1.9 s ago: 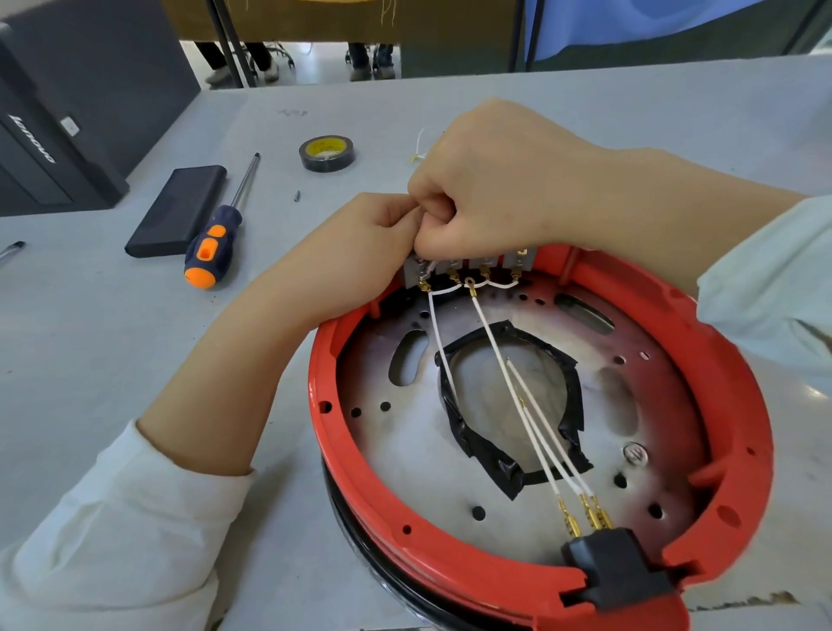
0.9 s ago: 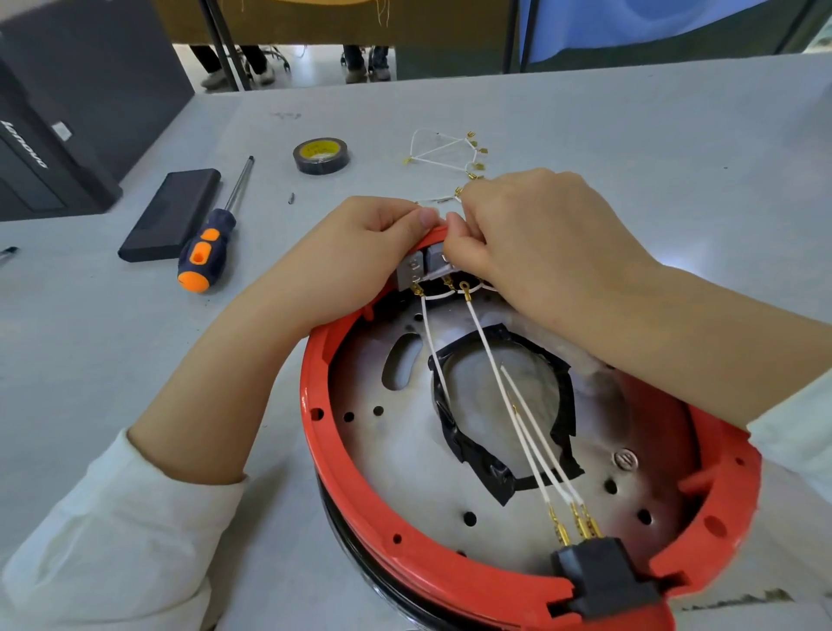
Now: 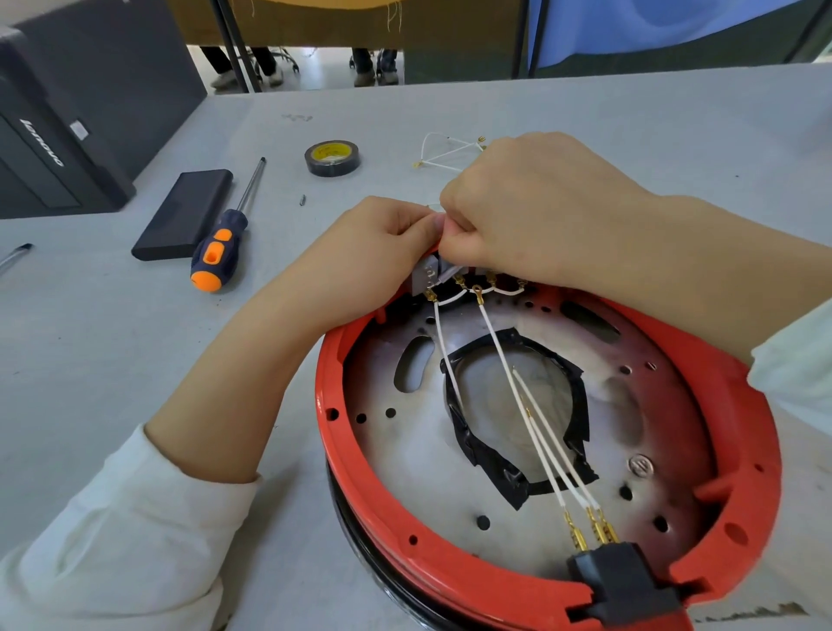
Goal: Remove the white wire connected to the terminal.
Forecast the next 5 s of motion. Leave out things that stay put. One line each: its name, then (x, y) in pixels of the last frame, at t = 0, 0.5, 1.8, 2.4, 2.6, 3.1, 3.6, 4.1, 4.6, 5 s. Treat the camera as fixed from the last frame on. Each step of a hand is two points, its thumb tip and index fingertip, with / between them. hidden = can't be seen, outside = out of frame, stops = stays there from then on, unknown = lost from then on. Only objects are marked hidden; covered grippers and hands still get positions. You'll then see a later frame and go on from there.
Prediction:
small silver screwdriver: (450, 273) (453, 288) (495, 308) (544, 266) (535, 261) (528, 264) (509, 263) (471, 269) (472, 262) (480, 265)
white wire with gold connectors: (435, 306) (435, 306) (455, 325) (453, 316) stops
left hand: (439, 207)/(436, 249) (435, 216)/(423, 261) (458, 214)/(471, 248) (469, 217)/(483, 249) (469, 216)/(482, 246) (471, 217)/(484, 245) (466, 216)/(478, 246) (466, 214)/(485, 242) (469, 216)/(491, 237) (469, 216)/(491, 237)
right hand: (447, 215)/(491, 218) (447, 234)/(488, 239) (455, 328)/(440, 308) (519, 269)/(530, 268) (511, 264)/(523, 259) (501, 268)/(519, 265) (498, 254)/(513, 256) (474, 213)/(515, 227) (448, 212)/(511, 214) (506, 205)/(532, 227)

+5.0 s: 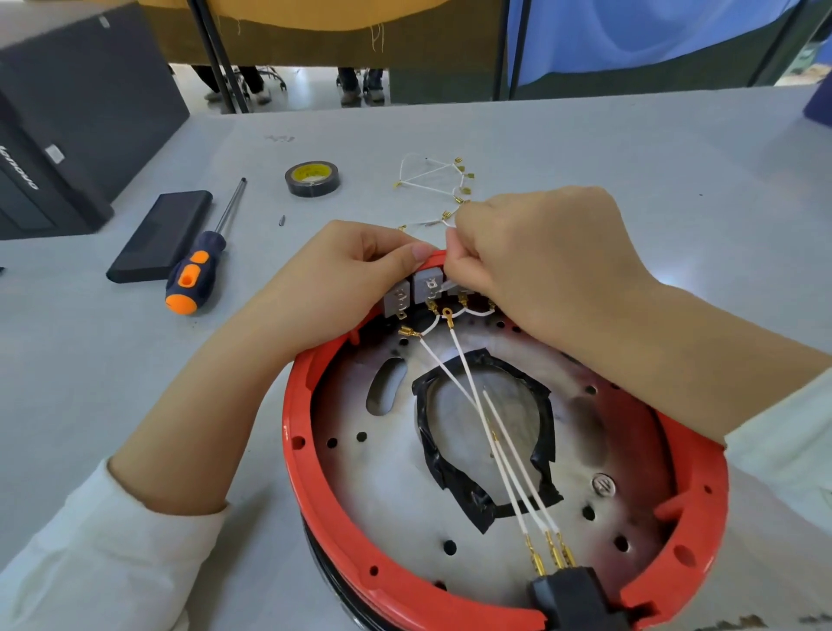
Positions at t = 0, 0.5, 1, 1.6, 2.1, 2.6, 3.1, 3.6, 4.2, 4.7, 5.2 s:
small silver screwdriver: (450, 286) (448, 290) (447, 292) (447, 287) (447, 292) (446, 289) (448, 284) (437, 302) (451, 289) (448, 294) (451, 283)
left hand: (438, 240)/(459, 259) (438, 240)/(460, 259) (437, 242)/(461, 263) (436, 240)/(460, 261) (438, 244)/(461, 270) (441, 241)/(462, 263) (438, 239)/(463, 259) (420, 248)/(424, 284) (440, 238)/(464, 263) (445, 238)/(464, 266) (438, 241)/(464, 259)
right hand: (473, 228)/(497, 251) (480, 245)/(494, 255) (487, 253)/(492, 267) (442, 227)/(472, 240) (492, 253)/(496, 256) (445, 228)/(483, 244) (429, 230)/(475, 234) (421, 240)/(465, 247) (503, 275)/(500, 259) (508, 288)/(506, 263) (417, 229)/(466, 225)

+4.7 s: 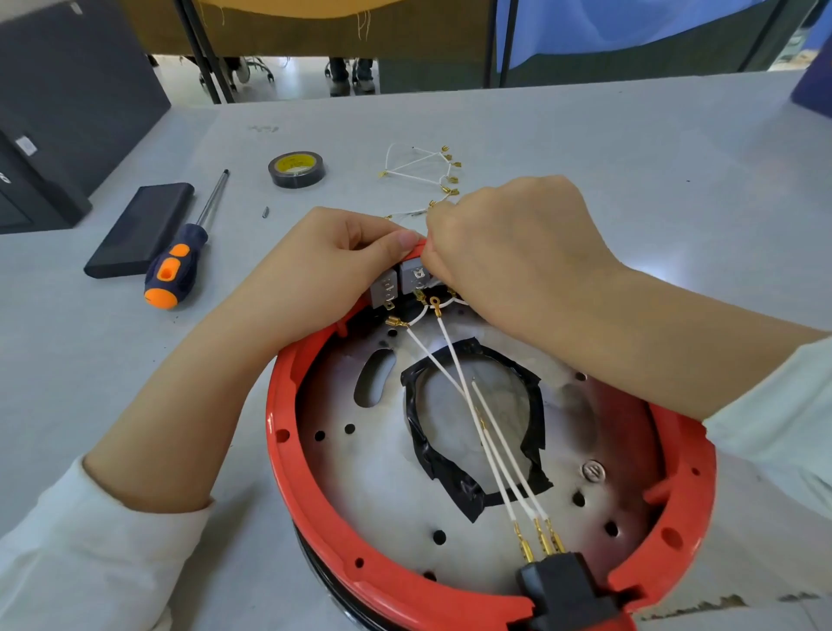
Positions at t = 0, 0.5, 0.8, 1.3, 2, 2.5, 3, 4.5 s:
round red appliance base: (489, 440) (491, 438) (492, 438) (492, 439) (490, 445) (491, 446) (492, 447) (465, 453)
small silver screwdriver: (432, 284) (435, 272) (435, 271) (435, 280) (433, 277) (438, 280) (439, 302) (500, 290)
white wire with gold connectors: (408, 327) (408, 327) (408, 327) (408, 327) (408, 327) (418, 335) (418, 338) (389, 348)
left hand: (427, 226)/(446, 254) (420, 230)/(447, 247) (419, 228)/(443, 248) (419, 227)/(447, 249) (424, 224)/(450, 247) (426, 229)/(450, 250) (424, 231)/(451, 251) (410, 251)/(437, 248)
right hand: (493, 277)/(489, 250) (399, 218)/(449, 213) (399, 227)/(449, 226) (501, 259)/(490, 227) (413, 219)/(466, 219) (428, 213)/(468, 219) (449, 237)/(457, 252) (464, 287)/(479, 291)

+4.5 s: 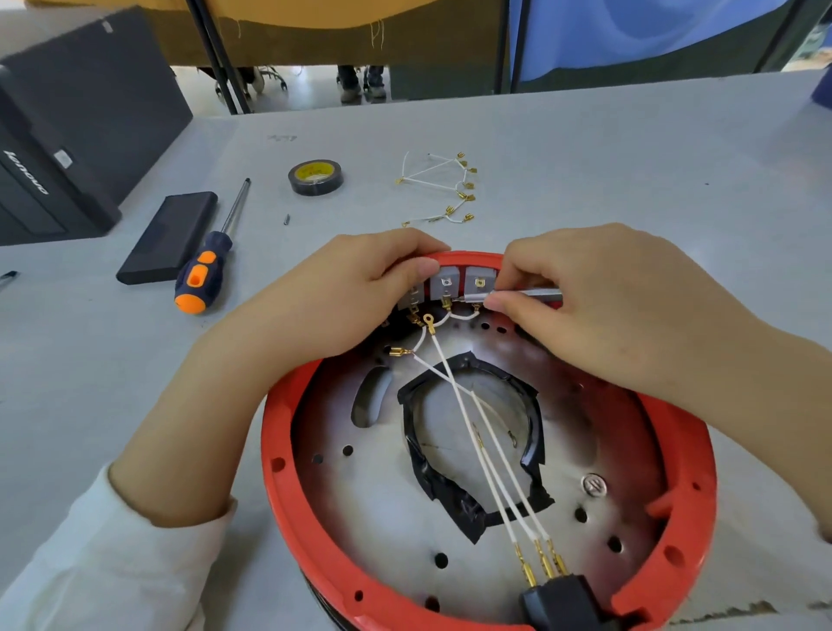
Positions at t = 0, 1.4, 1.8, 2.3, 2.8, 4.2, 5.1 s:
small silver screwdriver: (523, 295) (503, 295) (466, 304) (465, 295) (471, 295) (473, 295) (522, 295)
right hand: (488, 292)/(501, 296) (473, 291)/(503, 294) (459, 251)/(500, 266) (457, 251)/(501, 269) (458, 245)/(501, 266) (457, 243)/(499, 263) (483, 290)/(501, 297)

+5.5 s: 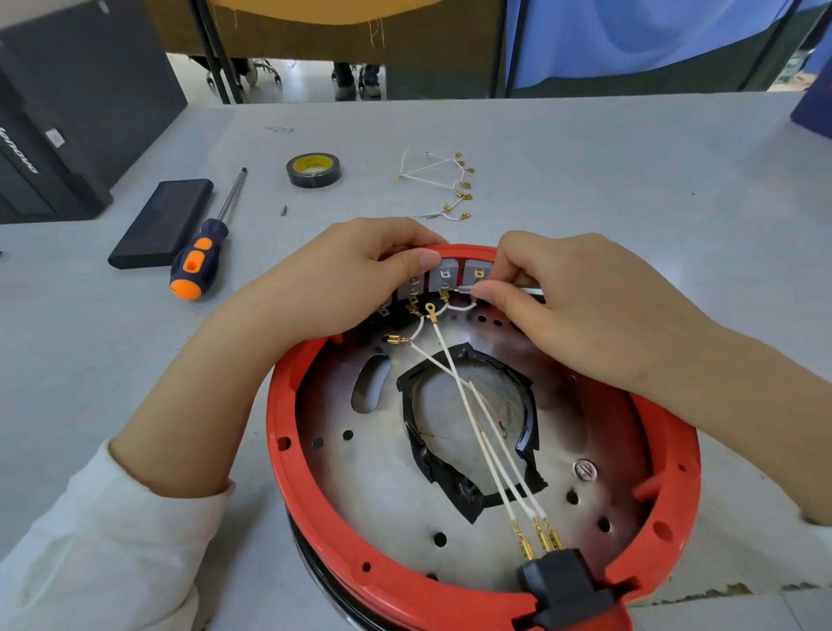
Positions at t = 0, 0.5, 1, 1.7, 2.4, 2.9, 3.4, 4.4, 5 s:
small silver screwdriver: (512, 291) (509, 291) (459, 288) (448, 280) (452, 274) hidden hidden (465, 286) (478, 296)
right hand: (478, 281)/(497, 293) (473, 283)/(497, 293) (462, 264)/(489, 259) (457, 254)/(498, 234) (451, 248)/(492, 221) (468, 245)/(501, 242) (445, 231)/(460, 221) (473, 252)/(519, 259) (482, 294)/(533, 292)

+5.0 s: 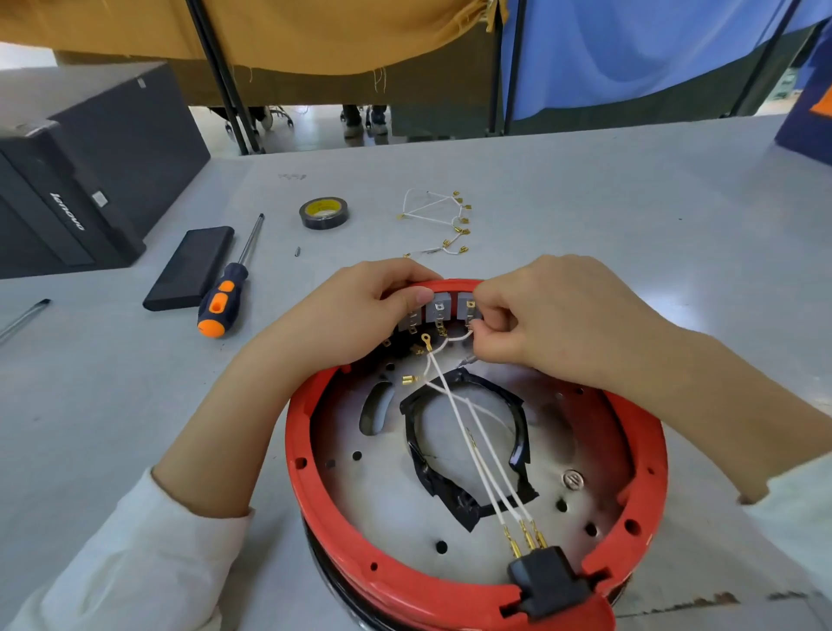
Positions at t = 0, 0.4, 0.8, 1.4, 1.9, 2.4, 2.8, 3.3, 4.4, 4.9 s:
round red appliance base: (474, 453) (457, 450) (468, 426) (472, 423) (469, 422) (471, 419) stops
small silver screwdriver: (471, 327) (470, 325) (464, 306) (459, 293) (454, 293) (443, 299) (445, 292) hidden (455, 295) (454, 297)
left hand: (428, 285)/(449, 281) (412, 287)/(429, 284) (435, 269)/(455, 265) (425, 264)/(444, 261) (425, 265)/(443, 261) (425, 267)/(444, 265) (428, 268)/(444, 256) stops
right hand: (475, 324)/(519, 322) (474, 292)/(509, 309) (465, 278)/(506, 287) (456, 265)/(491, 277) (450, 266)/(482, 276) (439, 266)/(473, 260) (441, 274)/(475, 254) (450, 265)/(483, 275) (460, 265)/(498, 275) (457, 261)/(495, 276)

